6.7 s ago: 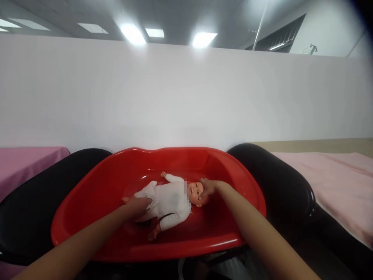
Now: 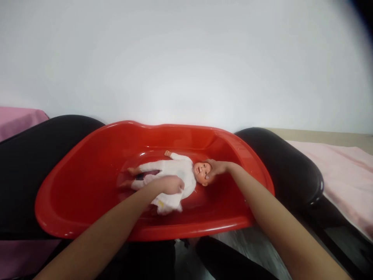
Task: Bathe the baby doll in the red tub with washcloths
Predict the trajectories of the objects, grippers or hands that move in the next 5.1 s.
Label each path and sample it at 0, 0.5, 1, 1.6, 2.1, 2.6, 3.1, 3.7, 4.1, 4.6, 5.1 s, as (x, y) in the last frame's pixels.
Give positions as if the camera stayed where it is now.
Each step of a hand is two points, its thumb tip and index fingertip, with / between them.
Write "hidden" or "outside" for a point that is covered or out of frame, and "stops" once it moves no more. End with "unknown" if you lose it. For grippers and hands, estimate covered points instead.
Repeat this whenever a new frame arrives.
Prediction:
white patterned washcloth: (167, 200) (170, 202) (167, 182) (167, 179) (163, 184) (159, 182) (156, 180) (149, 180) (156, 174) (151, 176) (145, 179)
left hand: (182, 191)/(183, 191) (181, 199)/(182, 197) (169, 158)/(170, 155) (183, 175)/(187, 168) (170, 166)/(170, 160) (152, 155)/(151, 148) (171, 167)/(171, 160) (147, 159)/(146, 161) (185, 169)/(187, 160) (173, 167)/(174, 160) (152, 160)/(152, 161)

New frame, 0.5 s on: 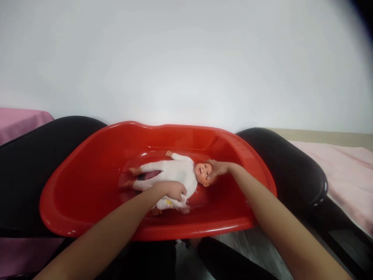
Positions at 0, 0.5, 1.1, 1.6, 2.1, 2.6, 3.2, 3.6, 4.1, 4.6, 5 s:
white patterned washcloth: (171, 202) (168, 183) (167, 179) (164, 184) (160, 183) (157, 180) (150, 180) (157, 174) (152, 176) (146, 179) (154, 175)
left hand: (182, 200)/(183, 197) (170, 158)/(171, 155) (183, 176)/(188, 168) (170, 166)/(171, 160) (153, 155)/(151, 149) (172, 168)/(171, 161) (148, 159)/(147, 161) (186, 169)/(188, 161) (173, 167)/(174, 160) (153, 161)/(152, 161) (183, 167)/(186, 160)

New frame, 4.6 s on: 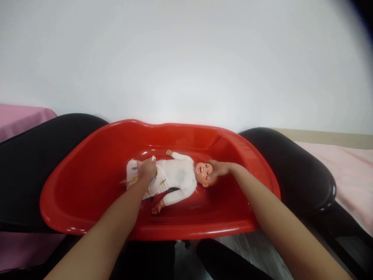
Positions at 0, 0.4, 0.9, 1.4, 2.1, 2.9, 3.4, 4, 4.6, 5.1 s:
white patterned washcloth: (147, 177) (155, 174) (150, 174) (145, 177) (154, 176) (143, 175) (143, 174) (142, 172) (161, 168) (157, 169)
left hand: (154, 159)/(153, 160) (184, 166)/(187, 160) (170, 163)/(172, 158) (155, 161)/(155, 159) (169, 169)/(174, 158) (151, 165)/(154, 163) (161, 162)/(159, 161) (155, 151)/(155, 154) (186, 173)/(188, 164) (173, 163)/(174, 159)

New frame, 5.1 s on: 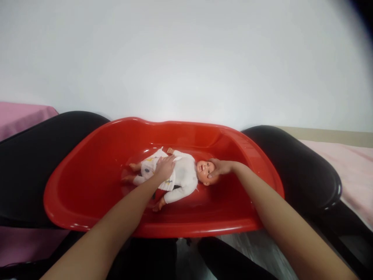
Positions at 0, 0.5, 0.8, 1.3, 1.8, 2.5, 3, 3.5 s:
white patterned washcloth: (159, 167) (146, 166) (165, 166) (167, 166) (164, 168) (146, 169) (166, 166) (158, 168)
left hand: (174, 161)/(176, 157) (156, 152)/(157, 155) (188, 163)/(191, 160) (189, 174)/(191, 163) (179, 165)/(183, 159) (159, 156)/(158, 158) (187, 168)/(190, 162) (174, 161)/(173, 161)

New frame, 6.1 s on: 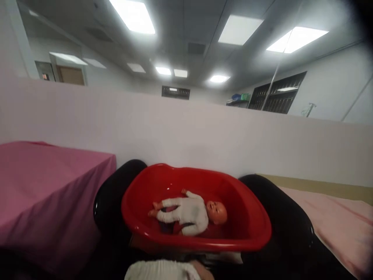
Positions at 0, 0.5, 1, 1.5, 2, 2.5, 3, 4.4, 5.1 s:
white patterned washcloth: (162, 271) outside outside outside outside outside outside outside outside
right hand: (193, 256)/(186, 247) outside outside outside outside outside outside outside outside

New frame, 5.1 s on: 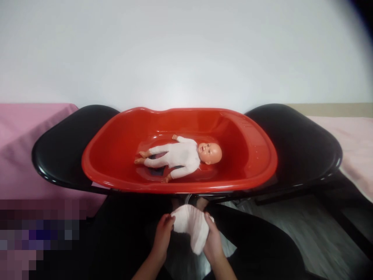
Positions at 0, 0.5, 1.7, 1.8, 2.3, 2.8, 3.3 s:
white patterned washcloth: (191, 225) (188, 219) (183, 219) (183, 219) (184, 219) (189, 229) (188, 235)
left hand: (175, 216)/(173, 219) (177, 217)/(173, 211) (184, 224)/(186, 222) (185, 224)/(187, 223) (184, 228)/(190, 218) (177, 214)/(176, 208) (185, 224)/(183, 225)
right hand: (206, 213)/(202, 212) (195, 214)/(196, 222) (188, 220)/(187, 220) (188, 221)/(186, 220) (188, 221)/(188, 216) (198, 214)/(193, 211) (195, 215)/(195, 217)

